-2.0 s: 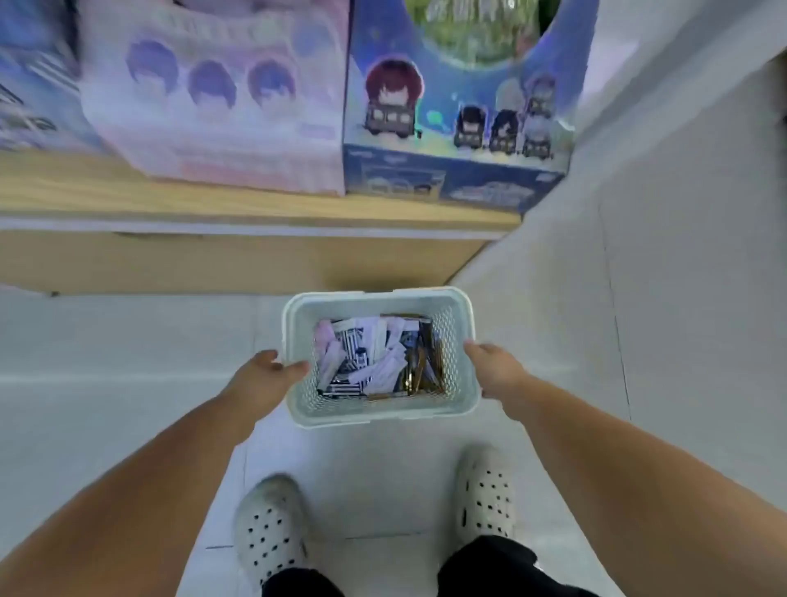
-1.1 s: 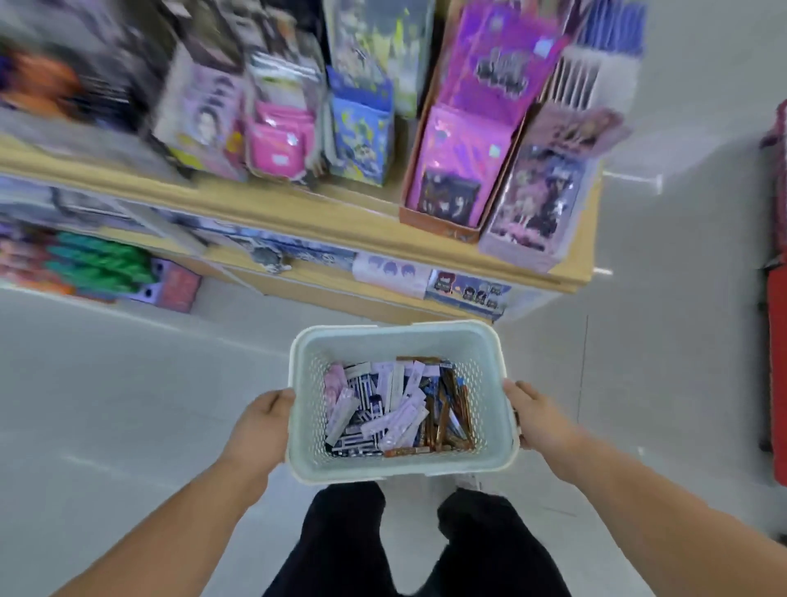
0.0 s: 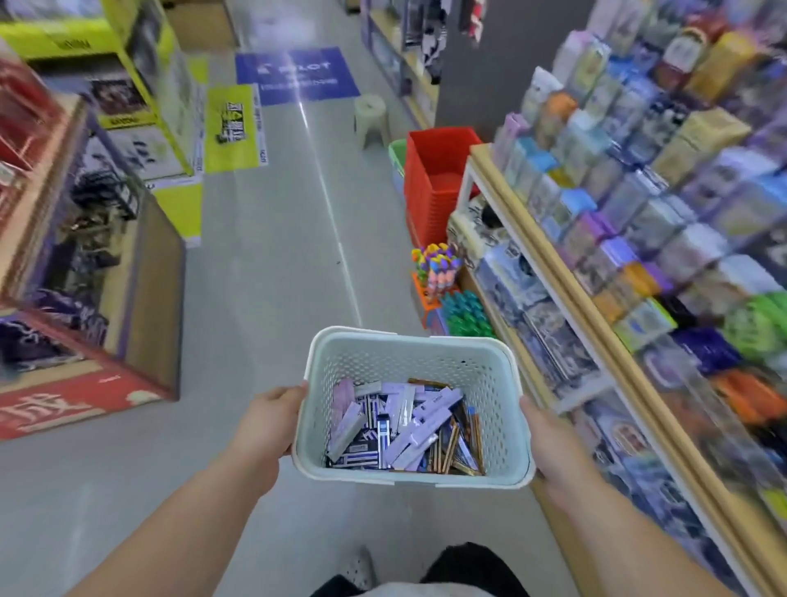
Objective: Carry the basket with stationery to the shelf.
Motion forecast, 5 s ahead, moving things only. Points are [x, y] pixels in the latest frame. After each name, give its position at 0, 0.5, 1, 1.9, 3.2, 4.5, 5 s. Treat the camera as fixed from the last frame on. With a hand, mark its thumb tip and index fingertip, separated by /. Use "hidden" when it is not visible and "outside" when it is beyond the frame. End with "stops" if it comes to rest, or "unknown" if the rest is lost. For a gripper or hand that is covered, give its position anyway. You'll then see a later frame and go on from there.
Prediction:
pale green plastic basket: [412, 410] [352, 213] [299, 118] [279, 9] outside [406, 68] [408, 108]
left hand: [307, 385]/[319, 404] [270, 207]/[285, 219] [234, 110]/[244, 117] [235, 0]/[240, 10] outside [406, 59]/[402, 60] [404, 98]/[407, 98]
right hand: [518, 396]/[499, 405] [419, 184]/[413, 203] [354, 104]/[349, 117] [317, 1]/[312, 10] outside [420, 76]/[411, 78] [421, 115]/[412, 121]

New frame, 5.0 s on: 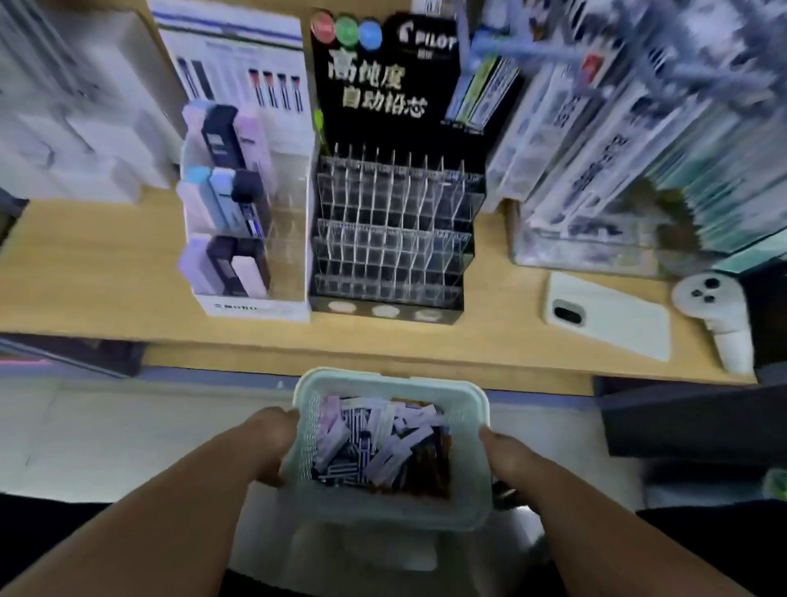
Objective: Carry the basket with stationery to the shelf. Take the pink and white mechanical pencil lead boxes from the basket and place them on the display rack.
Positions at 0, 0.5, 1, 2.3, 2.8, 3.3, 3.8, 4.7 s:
pale green plastic basket: [386, 449] [386, 468] [384, 470] [372, 467] [373, 460] [374, 457] [377, 455] [383, 468]
bunch of lilac lead boxes: [396, 449] [396, 449] [396, 449] [411, 462] [408, 466] [390, 455] [361, 450] [419, 457]
left hand: [318, 448]/[283, 412] [294, 448]/[294, 473] [291, 435]/[297, 459] [287, 428]/[294, 457] [287, 430]/[295, 456] [287, 429]/[295, 456] [287, 429]/[293, 457] [334, 480]/[334, 473]
right hand: [481, 418]/[474, 461] [472, 454]/[469, 474] [472, 455]/[471, 468] [400, 457]/[411, 438] [374, 462]/[403, 470] [349, 457]/[387, 438] [330, 462]/[347, 454] [401, 468]/[412, 462]

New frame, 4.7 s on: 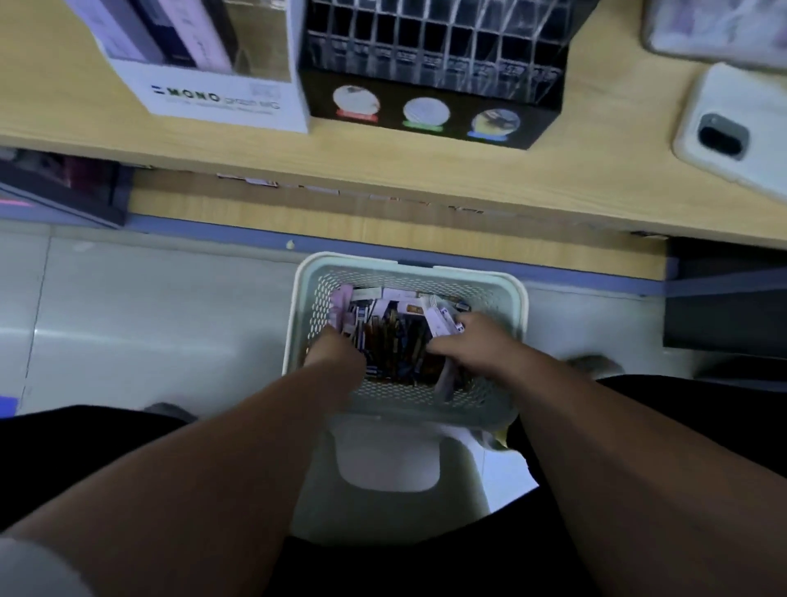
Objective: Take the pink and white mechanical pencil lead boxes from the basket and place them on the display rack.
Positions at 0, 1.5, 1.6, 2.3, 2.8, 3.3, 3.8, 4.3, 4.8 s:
bunch of lilac lead boxes: [444, 335] [455, 328] [451, 324] [415, 279] [389, 262] [382, 102] [423, 87] [416, 95] [423, 101]
white lead box: hidden hidden hidden [371, 303] [322, 253] [229, 103] outside outside outside
white lead box: hidden hidden hidden hidden hidden outside outside [367, 2] outside
white lead box with dark label: hidden [384, 326] [388, 320] [325, 269] [212, 178] [19, 4] outside outside outside
lilac lead box: hidden hidden hidden hidden [304, 293] [322, 235] [368, 200] stops
left hand: [350, 351]/[351, 344] [384, 331]/[377, 344] [389, 329]/[384, 338] [349, 345]/[343, 309] [272, 221]/[271, 225] [155, 47]/[130, 42] outside outside outside
right hand: [427, 344]/[440, 339] [436, 331]/[449, 329] [429, 328]/[443, 322] [374, 259]/[389, 276] [338, 257]/[330, 262] [317, 147]/[353, 147] [363, 118]/[399, 118] [355, 123]/[391, 120] [359, 123]/[389, 125]

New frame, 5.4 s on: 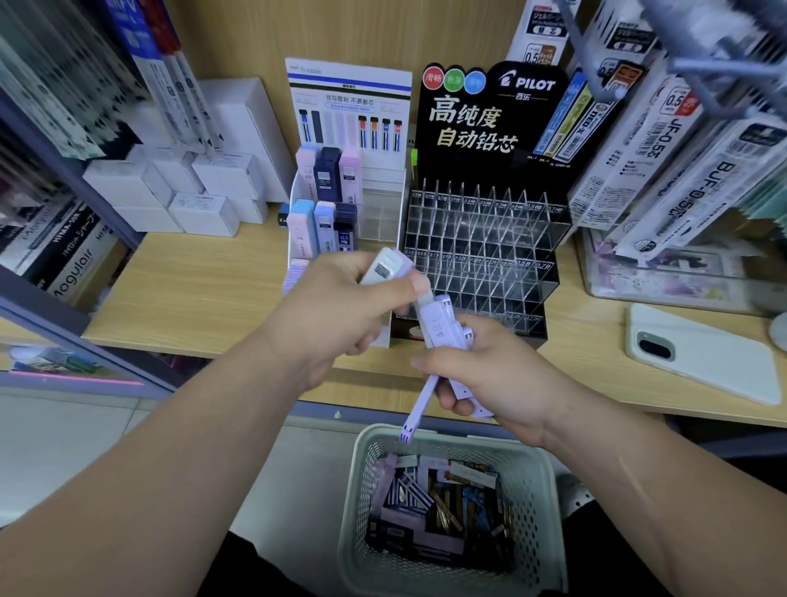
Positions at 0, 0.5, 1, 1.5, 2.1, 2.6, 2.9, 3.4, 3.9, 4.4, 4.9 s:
bunch of lilac lead boxes: [449, 347] [484, 331] [475, 323] [391, 244] [363, 260] [466, 280] [477, 275] [455, 313] [441, 293] [430, 221] [409, 241]
white lead box: [425, 308] [402, 312] [400, 317] [359, 294] [354, 289] [348, 284] stops
white lead box with dark label: [384, 270] [344, 256] [326, 292] [261, 331] [266, 323] [326, 334] [349, 311] [321, 282] [338, 289] [314, 311] [300, 305]
lilac lead box: [419, 409] [443, 372] [425, 357] [384, 309] [397, 316] [408, 321] [407, 307] [395, 295] [367, 333] [374, 287] [382, 280]
lilac lead box: hidden [361, 252] [343, 290] [274, 316] hidden hidden hidden [339, 272] hidden hidden hidden
left hand: [421, 279]/[415, 287] [378, 278]/[379, 268] [369, 318]/[358, 310] [275, 274]/[301, 301] [260, 264]/[308, 301] [342, 283]/[356, 312] [394, 320]/[387, 320] [367, 279]/[370, 283] [385, 304]/[366, 310] [317, 278]/[353, 294] [312, 277]/[334, 281]
right hand: [411, 359]/[430, 357] [437, 325]/[447, 332] [434, 303]/[438, 317] [365, 263]/[384, 264] [354, 288]/[374, 281] [419, 288]/[428, 275] [432, 292]/[436, 281] [403, 314]/[417, 299] [392, 291]/[402, 293] [390, 242]/[403, 230] [385, 260]/[398, 253]

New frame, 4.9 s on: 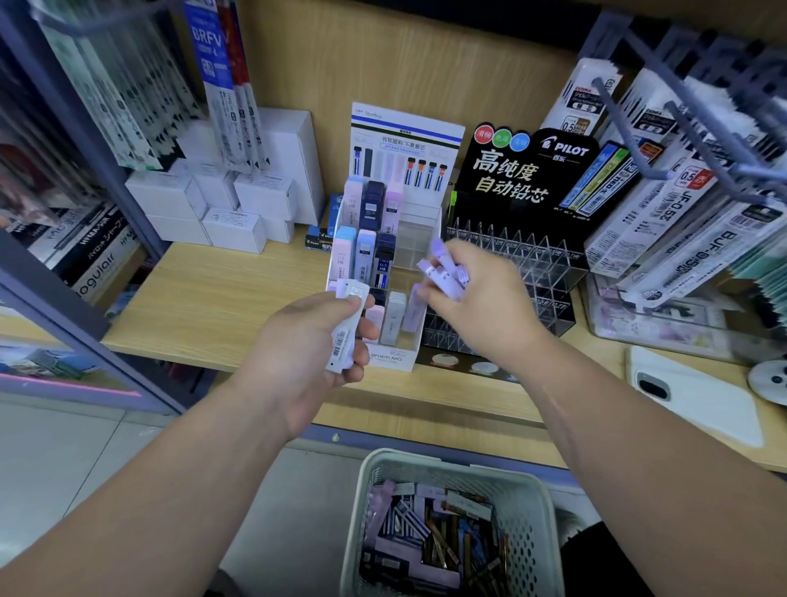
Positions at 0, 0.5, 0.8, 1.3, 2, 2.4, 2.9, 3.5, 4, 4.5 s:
bunch of lilac lead boxes: [445, 273] [441, 277] [453, 293] [466, 287] [438, 273] [424, 280] [413, 286] [539, 330] [516, 333] [506, 333]
white lead box with dark label: [346, 326] [367, 339] [382, 331] [394, 333] [397, 313] [395, 318] [392, 320] [398, 319] stops
lilac lead box: hidden [353, 308] [357, 309] [359, 307] [326, 309] [336, 307] [345, 304] [369, 278] [409, 261] [419, 266]
lilac lead box: hidden hidden hidden hidden hidden hidden hidden [531, 317] [509, 323] [500, 323]
left hand: [358, 300]/[376, 306] [384, 322]/[388, 317] [400, 328]/[398, 323] [386, 327]/[392, 316] [315, 304]/[339, 292] [326, 308]/[338, 288] [342, 306]/[334, 292] [347, 264]/[346, 252] [401, 238]/[411, 231] [422, 241]/[427, 241]
right hand: [420, 289]/[435, 284] [421, 294]/[444, 292] [409, 297]/[429, 298] [421, 304]/[445, 296] [412, 291]/[429, 283] [417, 298]/[434, 293] [407, 305]/[429, 298] [482, 344]/[515, 335] [465, 337]/[497, 331] [460, 336]/[487, 332]

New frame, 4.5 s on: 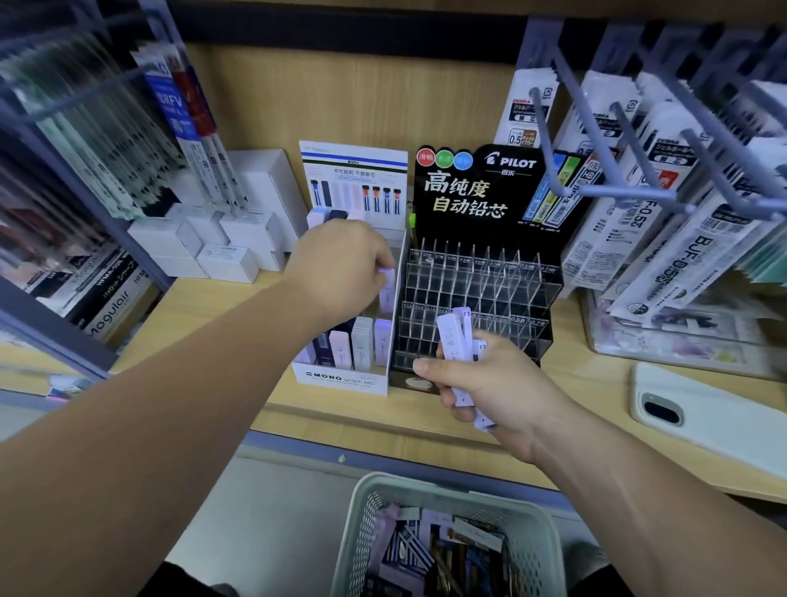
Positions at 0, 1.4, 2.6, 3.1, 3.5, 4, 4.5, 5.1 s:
bunch of lilac lead boxes: [460, 357] [458, 376] [468, 367] [458, 371] [458, 357] [453, 381] [466, 386] [476, 377]
lilac lead box: [453, 347] [362, 267] [384, 286] [384, 292] [383, 293] [383, 293] [383, 293] hidden
lilac lead box: hidden [454, 380] [465, 371] [455, 377] [436, 347] [434, 374] [365, 270] [386, 289]
lilac lead box: hidden [455, 335] [467, 324] [452, 326] [443, 323] [443, 338] [457, 368] [466, 352]
left hand: [383, 264]/[391, 264] [353, 248]/[347, 244] [383, 262]/[382, 261] [369, 273]/[378, 265] [411, 334]/[413, 340] [400, 349]/[402, 346] [351, 249]/[353, 247] [377, 295]/[386, 280]
right hand: [410, 362]/[442, 356] [407, 369]/[434, 367] [440, 359]/[424, 348] [422, 354]/[407, 352] [402, 366]/[404, 357] [432, 319]/[411, 367] [447, 315]/[427, 367] [475, 306]/[433, 351]

